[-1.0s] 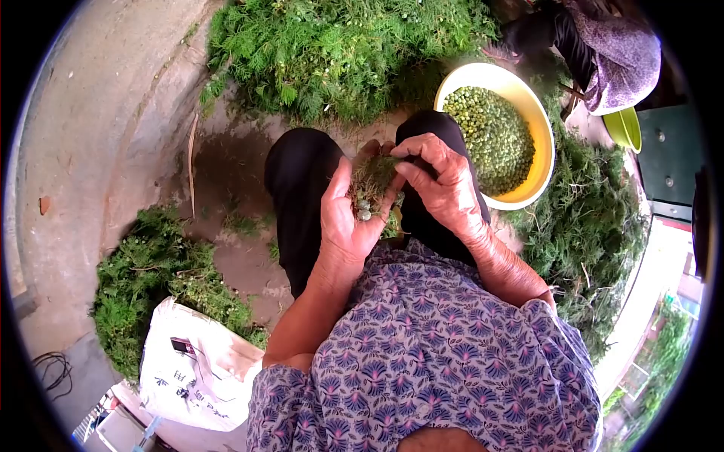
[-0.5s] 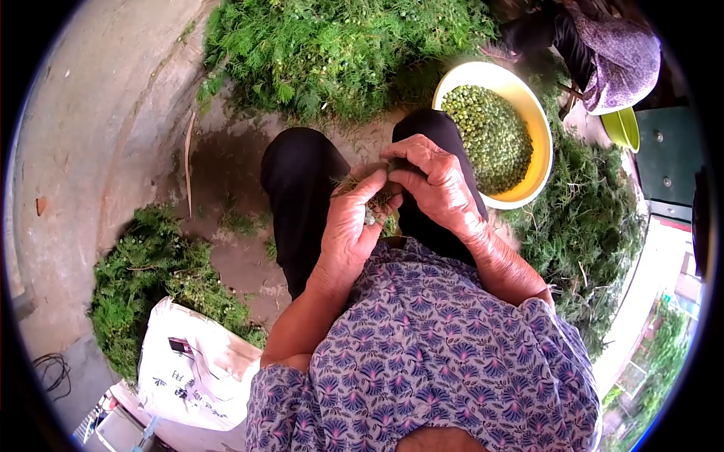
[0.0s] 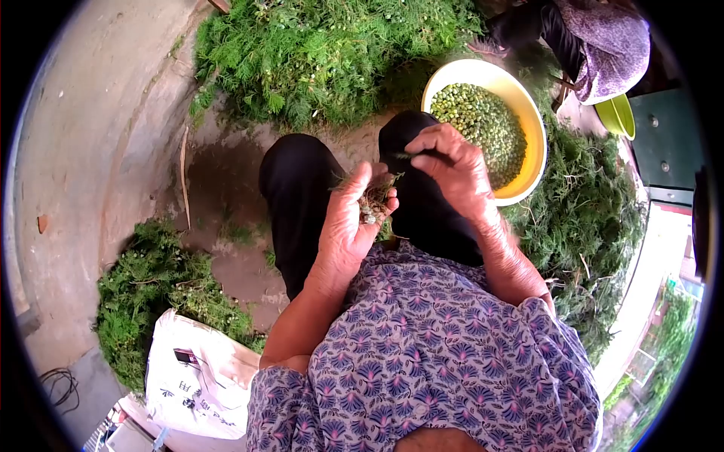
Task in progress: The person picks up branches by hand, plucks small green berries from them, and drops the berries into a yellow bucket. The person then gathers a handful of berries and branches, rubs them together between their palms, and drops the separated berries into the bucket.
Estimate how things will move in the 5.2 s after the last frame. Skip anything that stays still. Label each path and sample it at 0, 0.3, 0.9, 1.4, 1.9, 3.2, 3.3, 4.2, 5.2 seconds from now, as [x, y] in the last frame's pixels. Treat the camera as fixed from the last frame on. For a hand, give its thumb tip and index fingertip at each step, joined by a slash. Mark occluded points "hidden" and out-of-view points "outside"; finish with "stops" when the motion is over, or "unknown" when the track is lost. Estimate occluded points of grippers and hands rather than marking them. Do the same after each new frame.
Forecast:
handful of green sprigs and berries: [374, 197] [378, 202] [361, 183] [355, 182] [352, 176] hidden hidden hidden hidden
left hand: [366, 166]/[379, 172] [380, 171]/[387, 178] [316, 159]/[362, 147] [315, 160]/[366, 144] [312, 160]/[362, 143] [325, 182]/[326, 174] [323, 179]/[322, 168] [299, 108]/[297, 94] [256, 119]/[255, 106]
right hand: [416, 164]/[412, 149] [402, 181]/[394, 167] [415, 172]/[408, 157] [368, 211]/[364, 191] [360, 195]/[358, 178] [464, 112]/[461, 96] [440, 108]/[433, 95] [392, 197]/[392, 200] [380, 180]/[383, 180]

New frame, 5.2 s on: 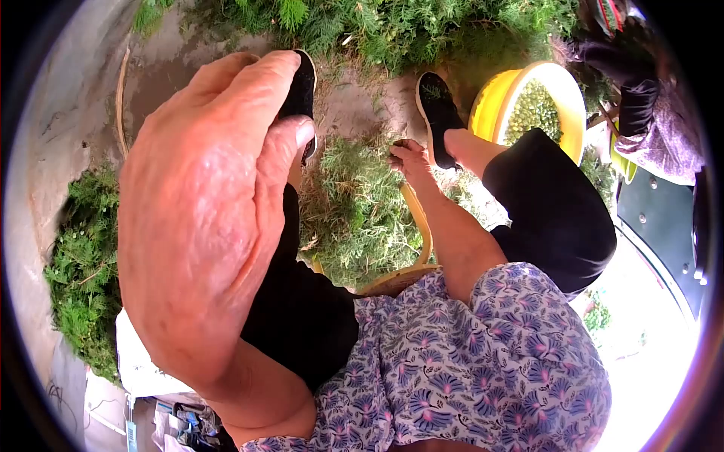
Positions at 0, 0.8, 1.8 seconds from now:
small green berry: hidden [298, 68] [191, 24]
left hand: [291, 120]/[284, 64] outside outside
right hand: [394, 145]/[397, 144] [334, 6]/outside [361, 172]/[360, 167]

